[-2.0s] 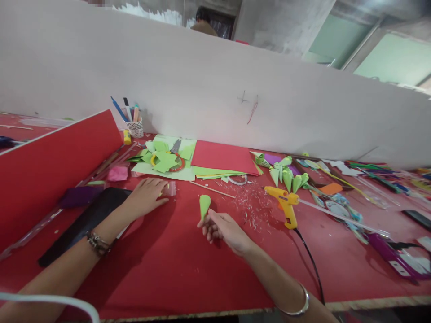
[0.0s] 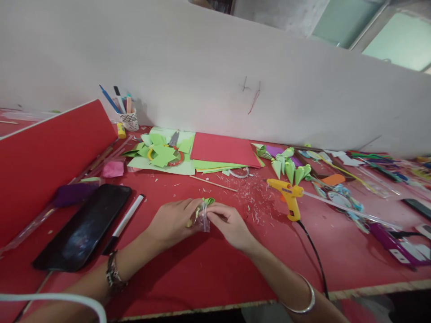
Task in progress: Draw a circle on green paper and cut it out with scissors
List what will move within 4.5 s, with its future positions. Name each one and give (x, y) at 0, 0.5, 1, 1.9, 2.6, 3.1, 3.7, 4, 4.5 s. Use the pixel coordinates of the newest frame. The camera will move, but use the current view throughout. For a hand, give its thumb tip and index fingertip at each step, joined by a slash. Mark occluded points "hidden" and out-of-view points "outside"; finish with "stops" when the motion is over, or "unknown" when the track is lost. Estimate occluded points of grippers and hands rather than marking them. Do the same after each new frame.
small plastic bag of yellow clay: (201, 215) (204, 209) (197, 218) (199, 210) (199, 211) (202, 207) (203, 212) (201, 220) (200, 224)
left hand: (199, 221)/(202, 205) (199, 208)/(202, 204) (196, 207)/(191, 215) (191, 196)/(190, 202) (193, 199)/(191, 202) (196, 201)/(197, 211) (201, 209)/(197, 226) (200, 208)/(203, 221) (202, 215)/(211, 221)
right hand: (207, 212)/(199, 215) (221, 205)/(211, 205) (208, 214)/(202, 212) (212, 210)/(199, 201) (206, 214)/(199, 201) (208, 214)/(202, 207) (206, 213)/(203, 203) (200, 225)/(195, 212) (196, 228)/(191, 216)

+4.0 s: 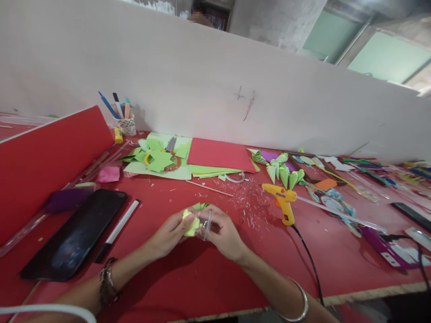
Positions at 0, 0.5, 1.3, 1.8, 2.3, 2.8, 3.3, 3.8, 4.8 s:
small plastic bag of yellow clay: (196, 224) (195, 228) (193, 214) stops
small yellow clay ball: hidden hidden (230, 196) (216, 205) (220, 211) (212, 205) (213, 204) (216, 205) (214, 208)
left hand: (196, 213)/(198, 226) (197, 219)/(207, 226) (191, 205)/(188, 220) (190, 207)/(185, 223) (190, 208)/(188, 223) (190, 206)/(187, 222) (190, 206)/(184, 223) stops
right hand: (196, 230)/(191, 217) (192, 233)/(187, 221) (230, 194)/(225, 190) (218, 206)/(206, 197) (210, 214)/(212, 212) (214, 209)/(210, 203) (216, 209)/(212, 201) (214, 209)/(210, 200) (216, 211)/(212, 204)

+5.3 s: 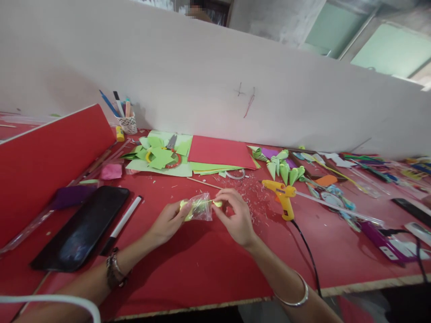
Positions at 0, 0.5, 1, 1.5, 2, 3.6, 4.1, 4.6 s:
small plastic bag of yellow clay: (195, 208) (195, 208) (194, 209) (174, 188) (171, 192) (166, 196) stops
left hand: (192, 203)/(185, 218) (191, 203)/(184, 220) (190, 202)/(183, 219) (170, 186)/(163, 200) (174, 186)/(170, 174) (182, 206)/(195, 188) unknown
right hand: (216, 205)/(214, 204) (217, 205)/(210, 193) (218, 203)/(215, 194) (220, 200)/(214, 201) (213, 204)/(211, 202) (156, 284)/(166, 221) (148, 301)/(150, 233) (167, 273)/(171, 218)

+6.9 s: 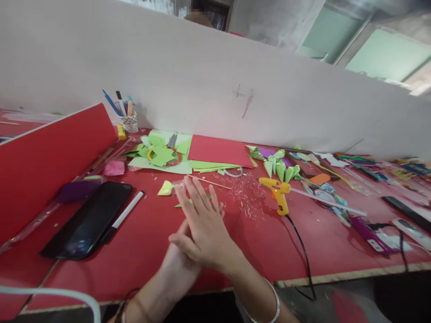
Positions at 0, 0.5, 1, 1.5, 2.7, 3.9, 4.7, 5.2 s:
small yellow clay ball: hidden hidden hidden (193, 229) (218, 189) (213, 194) (210, 190) (209, 192)
right hand: (153, 255)/(166, 197) (143, 284)/(156, 214) (157, 256)/(162, 203) (186, 234)/(179, 217) (219, 191)/(216, 183) (214, 197)/(211, 192) (217, 199)/(210, 182) (215, 202)/(206, 185)

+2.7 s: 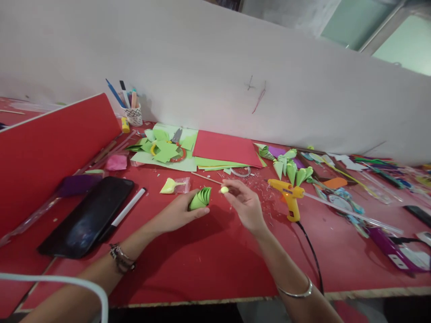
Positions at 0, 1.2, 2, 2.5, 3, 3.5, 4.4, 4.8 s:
rolled green paper cone: (200, 199) (203, 202) (203, 202) (204, 204) (204, 202) (205, 201) (208, 203) (209, 206)
small yellow clay ball: (224, 190) (219, 196) (216, 192) (214, 193) (215, 191) (215, 192) (219, 195) (222, 196)
left hand: (211, 208)/(209, 200) (205, 210)/(203, 208) (212, 215)/(206, 217) (214, 215)/(203, 215) (213, 212)/(212, 207) (207, 209)/(209, 203) (211, 211)/(210, 206) (215, 214)/(214, 208)
right hand: (225, 193)/(222, 184) (220, 199)/(216, 193) (223, 202)/(216, 183) (221, 205)/(211, 186) (225, 204)/(222, 178) (221, 205)/(212, 183) (220, 200)/(213, 188) (224, 198)/(218, 185)

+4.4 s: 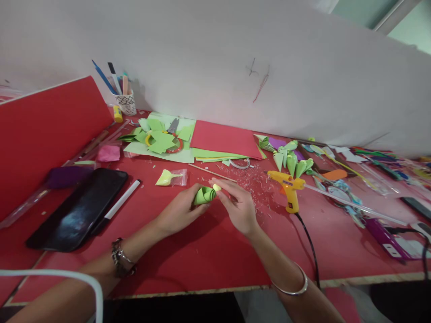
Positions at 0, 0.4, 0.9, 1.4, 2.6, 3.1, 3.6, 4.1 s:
rolled green paper cone: (204, 196) (205, 198) (205, 199) (205, 199) (206, 199) (206, 202) (207, 202) (203, 210)
small yellow clay ball: (217, 188) (219, 189) (218, 187) (218, 189) (220, 188) (221, 190) (223, 193) (214, 204)
left hand: (208, 204)/(207, 198) (213, 207)/(211, 200) (215, 207)/(217, 198) (216, 207)/(209, 210) (215, 206)/(212, 207) (208, 194)/(208, 214) (215, 214)/(216, 204) (215, 221)/(216, 216)
right hand: (218, 192)/(210, 180) (222, 191)/(215, 176) (229, 187)/(218, 171) (224, 191)/(212, 172) (222, 187)/(216, 182) (220, 192)/(214, 185) (217, 199)/(212, 187) (209, 212)/(203, 194)

